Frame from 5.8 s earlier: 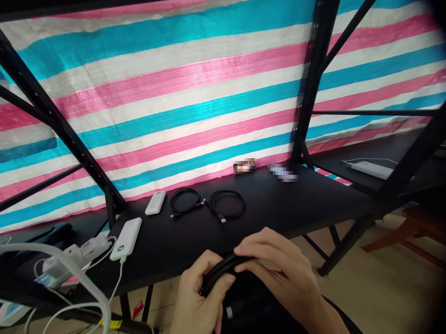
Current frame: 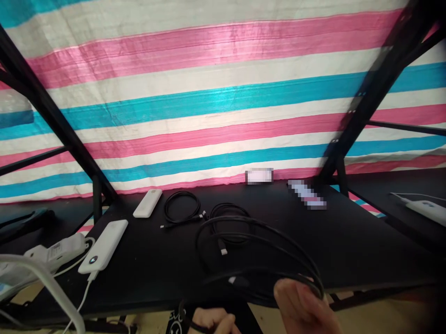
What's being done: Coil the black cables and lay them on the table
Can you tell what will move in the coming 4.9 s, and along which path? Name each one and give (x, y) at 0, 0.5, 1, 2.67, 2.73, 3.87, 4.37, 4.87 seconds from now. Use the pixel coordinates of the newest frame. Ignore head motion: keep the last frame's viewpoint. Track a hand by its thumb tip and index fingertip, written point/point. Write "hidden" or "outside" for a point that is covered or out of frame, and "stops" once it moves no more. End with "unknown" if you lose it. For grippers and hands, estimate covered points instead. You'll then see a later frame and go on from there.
thick black cable: (254, 262) (242, 296) outside (197, 307) (198, 303) outside (210, 318) (234, 280)

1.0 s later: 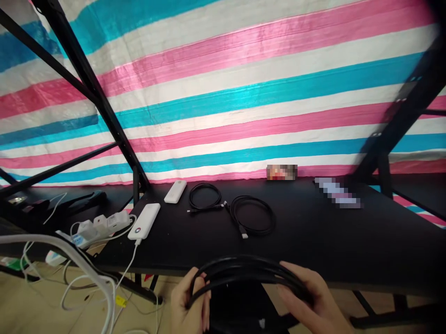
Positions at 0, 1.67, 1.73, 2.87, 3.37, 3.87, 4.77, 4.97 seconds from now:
thick black cable: (249, 292) (245, 268) (242, 266) (243, 292) (248, 282) (264, 248) (262, 233) (257, 227)
right hand: (274, 281)/(270, 269) (261, 267)/(250, 265) (252, 264)/(246, 260) outside/(237, 322) (271, 290)/(257, 285) (283, 246)/(284, 227) (262, 254)/(259, 229) (264, 238)/(257, 228)

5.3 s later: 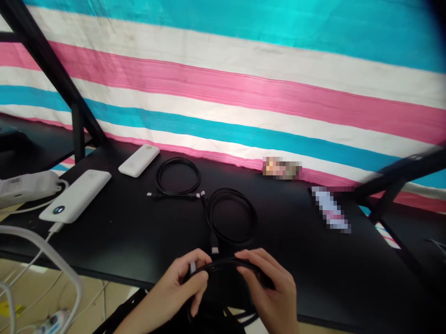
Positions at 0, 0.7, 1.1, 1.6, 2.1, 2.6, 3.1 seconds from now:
thick black cable: (229, 283) (223, 225) (232, 207) (235, 212) (226, 213) stops
black cable with silver plugs: (178, 177) (178, 177) (178, 177) (178, 177) (178, 177) (176, 179) (169, 174)
left hand: (210, 267)/(213, 274) (225, 224)/(217, 234) (217, 200)/(209, 193) (213, 215)/(211, 192) (194, 193)/(195, 182) (191, 194)/(190, 189) (182, 180)/(179, 176)
right hand: (240, 260)/(236, 258) (230, 214)/(233, 209) (252, 196)/(251, 191) (250, 201)/(251, 197) (249, 196)/(249, 191) (250, 202)/(251, 204) (240, 204)/(245, 207)

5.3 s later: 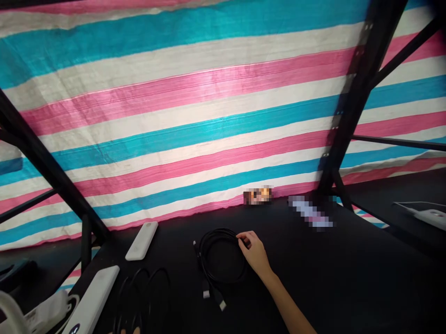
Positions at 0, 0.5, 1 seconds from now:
right hand: (241, 240)/(236, 239) (236, 270)/(230, 261) outside

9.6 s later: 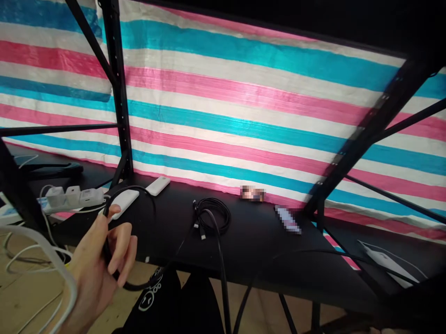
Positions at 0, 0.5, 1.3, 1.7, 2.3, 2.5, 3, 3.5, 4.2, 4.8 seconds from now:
black cable with silver plugs: (216, 255) (229, 267) (196, 241) (197, 239) (187, 273) (188, 276) (203, 275) (204, 248) (201, 241) (186, 251)
left hand: (108, 219)/(127, 214) (159, 287)/(159, 299) (187, 275)/(198, 284) (190, 275)/(208, 275) (171, 250)/(163, 266) (164, 243)/(147, 270) (181, 250)/(160, 271) (176, 232)/(162, 251) (186, 244)/(194, 247) (168, 240)/(166, 260)

